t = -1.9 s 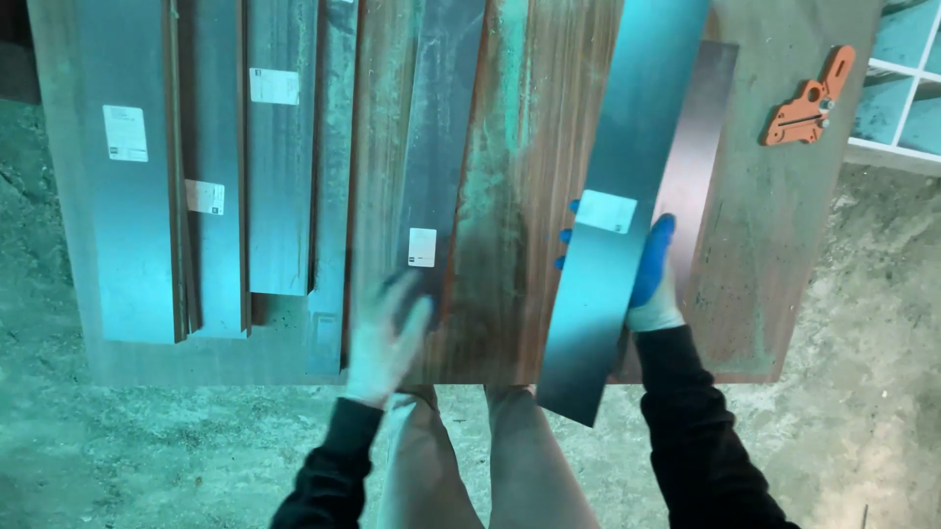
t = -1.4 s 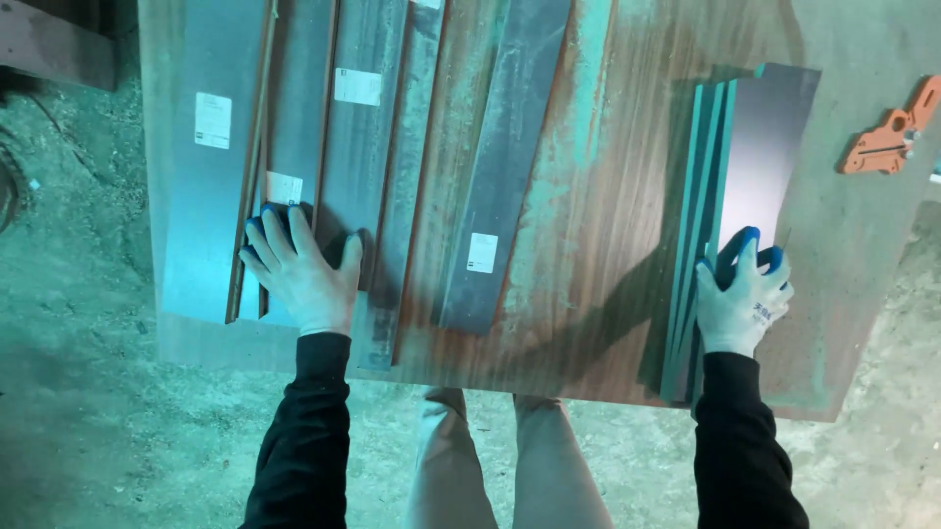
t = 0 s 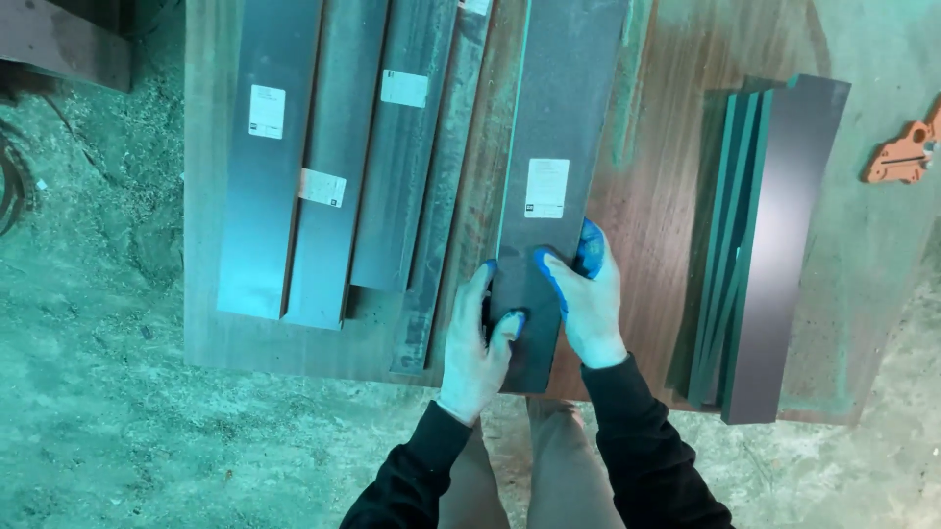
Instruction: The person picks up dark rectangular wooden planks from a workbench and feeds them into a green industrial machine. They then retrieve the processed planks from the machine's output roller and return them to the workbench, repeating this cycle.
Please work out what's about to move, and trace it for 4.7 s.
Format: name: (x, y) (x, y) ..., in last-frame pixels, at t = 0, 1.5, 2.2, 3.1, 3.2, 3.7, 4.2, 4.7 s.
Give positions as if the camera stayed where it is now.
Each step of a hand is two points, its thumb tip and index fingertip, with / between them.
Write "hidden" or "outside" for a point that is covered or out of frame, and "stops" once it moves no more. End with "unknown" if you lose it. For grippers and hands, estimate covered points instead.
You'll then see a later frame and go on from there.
dark wooden plank: (553, 173) (790, 240) (784, 245) stops
dark wooden plank: hidden (549, 127) (543, 147) (567, 36) (560, 29) (552, 28) stops
narrow dark wooden plank: (444, 169) (444, 169) (444, 169) (442, 136) (444, 134) (466, 155) (564, 127) (584, 106)
left hand: (515, 311)/(487, 264) (541, 292)/(502, 252) (568, 291)/(505, 261) (433, 332)/(391, 317) (437, 335)/(401, 317) (470, 366)/(459, 354) (501, 335)/(473, 303) (418, 273)/(383, 250)
right hand: (540, 254)/(567, 215) (732, 285)/(813, 246) (638, 307)/(667, 272) (575, 100)/(608, 65) (575, 108)/(610, 68) (472, 219)/(441, 218) (525, 196)/(575, 179) (563, 164)/(611, 136)

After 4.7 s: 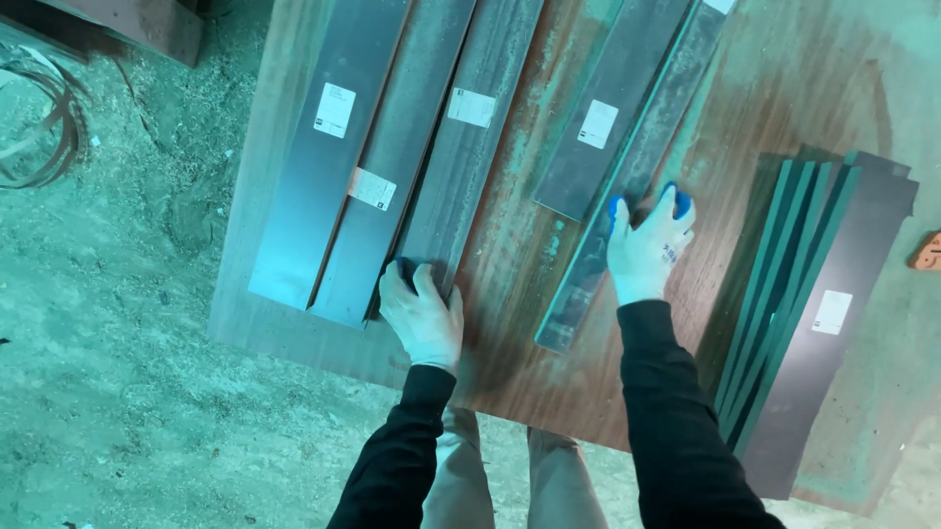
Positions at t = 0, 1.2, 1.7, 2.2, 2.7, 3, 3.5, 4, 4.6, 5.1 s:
dark wooden plank: (468, 125) (580, 118) (514, 110) (517, 131) stops
dark wooden plank: (390, 151) (390, 151) (390, 151) (390, 151) (413, 152) (429, 148) (567, 166) (708, 259) (917, 352) (930, 371)
dark wooden plank: (329, 128) (329, 128) (329, 128) (307, 120) (300, 121) (294, 125) (304, 121) (312, 111) (360, 162) (550, 217)
left hand: (452, 291)/(424, 264) (436, 262)/(419, 249) (362, 259)/(304, 226) (320, 247)/(268, 217) (317, 240)/(258, 213) (314, 248)/(256, 221) (323, 263)/(245, 222) (331, 258)/(251, 228) (381, 279)/(322, 263) (542, 356)/(482, 322)
right hand: (614, 208)/(667, 188) (573, 192)/(590, 172) (497, 197)/(515, 173) (380, 229)/(449, 176) (374, 229)/(445, 174) (393, 229)/(469, 179) (514, 268)/(604, 236) (675, 322)/(697, 322) (888, 422)/(863, 403) (921, 427)/(891, 409)

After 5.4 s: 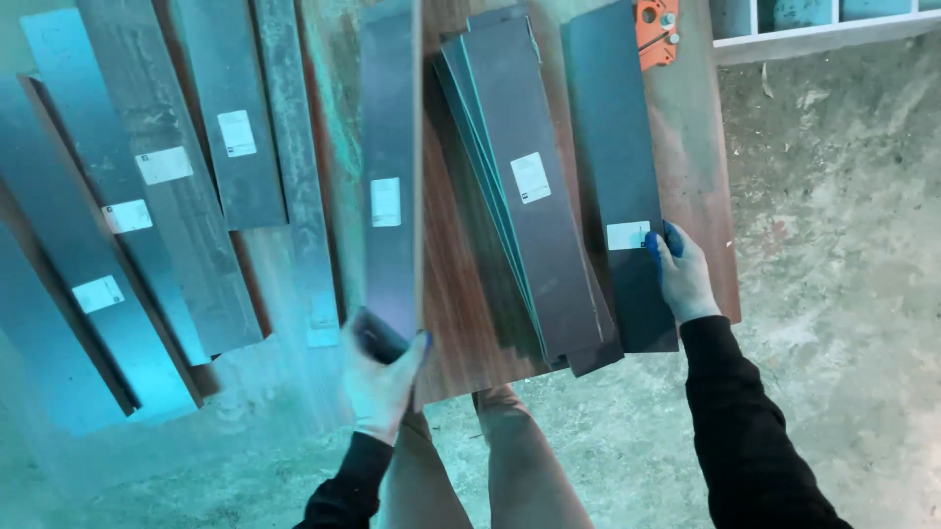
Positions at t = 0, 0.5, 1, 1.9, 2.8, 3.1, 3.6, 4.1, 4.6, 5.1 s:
dark wooden plank: (622, 176) (606, 70) (606, 70) hidden hidden hidden hidden hidden hidden hidden
dark wooden plank: (390, 191) (633, 153) (677, 157) (575, 208) (575, 208) (575, 208) (575, 208) hidden hidden hidden
dark wooden plank: (37, 316) (37, 316) (37, 316) outside outside outside (628, 256) (585, 206) (538, 116) (538, 116)
dark wooden plank: hidden hidden hidden hidden outside outside outside (162, 252) (599, 133) (613, 152)
left hand: (425, 333)/(365, 310) (625, 336)/(540, 276) (634, 379)/(597, 330) (82, 367)/(26, 383) outside/(40, 423) (173, 384)/(169, 325) (77, 363)/outside (296, 363)/(264, 339) (607, 361)/(554, 305) (499, 272)/(449, 242)
right hand: (654, 231)/(656, 222) (623, 207)/(655, 170) (623, 203)/(707, 143) (315, 298)/(323, 257) (41, 297)/(52, 256) (152, 290)/(176, 215) (631, 211)/(655, 248) (588, 238)/(634, 221) (557, 223)/(646, 149) (589, 204)/(645, 163)

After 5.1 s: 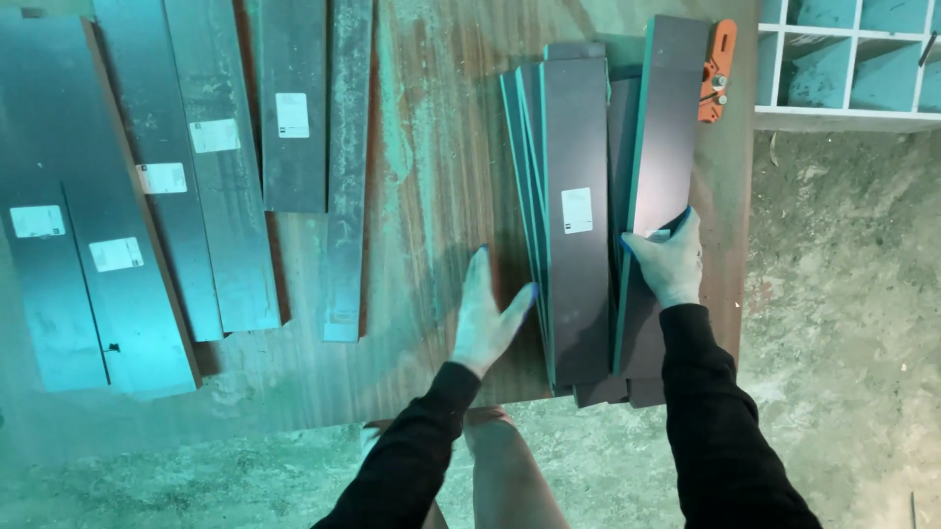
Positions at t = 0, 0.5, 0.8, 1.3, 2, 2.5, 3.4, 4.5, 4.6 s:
dark wooden plank: (662, 191) (629, 204) (613, 209) (487, 248) (487, 248) (487, 248) hidden hidden hidden
dark wooden plank: (106, 213) (106, 213) (98, 224) (112, 202) (253, 193) (610, 310) (634, 227) (622, 228) (622, 228)
dark wooden plank: (37, 213) (37, 213) (37, 213) (37, 213) (37, 213) (68, 200) (547, 206) (563, 216) (563, 217)
dark wooden plank: hidden hidden hidden hidden (81, 198) (81, 198) (81, 198) (95, 186) (96, 185)
left hand: (536, 288)/(484, 251) (543, 279)/(502, 243) (194, 299)/(106, 307) (205, 332)/(114, 318) (142, 327)/(84, 314) (140, 311)/(62, 318) (527, 330)/(501, 319) (177, 313)/(95, 320) (180, 318)/(100, 320)
right hand: (624, 236)/(681, 206) (596, 255)/(646, 217) (611, 236)/(675, 221) (210, 290)/(221, 253) (211, 283)/(281, 235) (581, 299)/(631, 294) (604, 291)/(652, 250) (531, 222)/(576, 188) (531, 217)/(575, 183)

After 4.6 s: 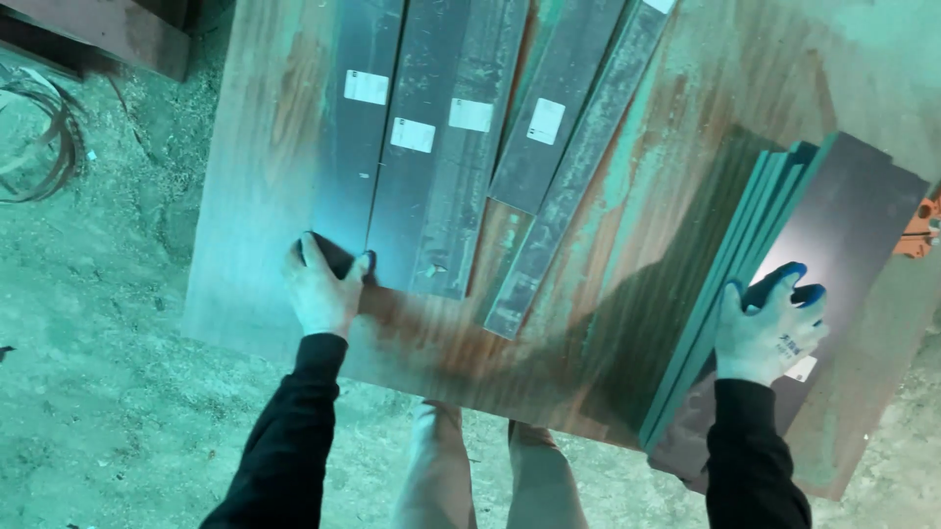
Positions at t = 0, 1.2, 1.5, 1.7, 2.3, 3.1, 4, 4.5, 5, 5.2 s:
dark wooden plank: (770, 297) (764, 314) (764, 314) (764, 314) (764, 314) (764, 314) hidden hidden hidden hidden
dark wooden plank: (360, 121) (571, 244) (641, 337) (645, 356) (704, 355) outside outside outside outside outside
dark wooden plank: (416, 125) (416, 125) (410, 120) (413, 125) (415, 133) (600, 261) hidden hidden hidden hidden
left hand: (365, 257)/(304, 235) (443, 327)/(389, 274) (389, 262)/(350, 213) (390, 274)/(339, 222) (374, 267)/(359, 225) outside outside outside outside outside
right hand: (734, 285)/(796, 270) (523, 273)/(594, 237) (603, 343)/(654, 317) (605, 365)/(645, 336) (666, 383)/(710, 332) outside outside outside outside outside

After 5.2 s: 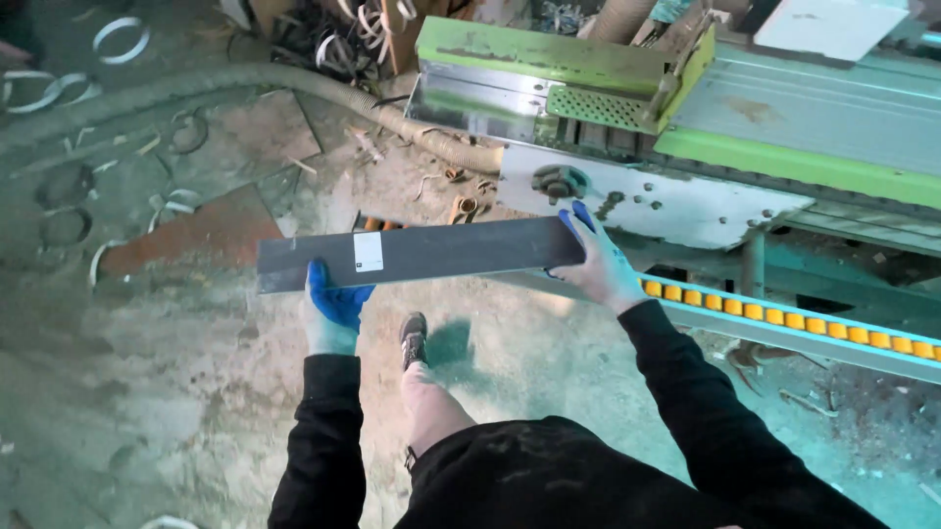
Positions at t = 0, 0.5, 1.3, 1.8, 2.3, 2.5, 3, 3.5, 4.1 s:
dark wooden plank: (422, 253) (463, 104) (506, 113) (577, 107) hidden hidden hidden hidden hidden
left hand: (318, 258)/(331, 261) (384, 97)/(404, 111) (399, 115)/(394, 99) (482, 121)/(469, 120) (513, 146)/(489, 134) (541, 231)/(526, 220) (643, 333)/(660, 275) (924, 464)/(916, 433) outside
right hand: (549, 272)/(568, 211) (526, 151)/(554, 143) (471, 132)/(514, 142) (553, 143)/(606, 147) (568, 262)/(600, 263) (651, 367)/(678, 376) outside outside outside

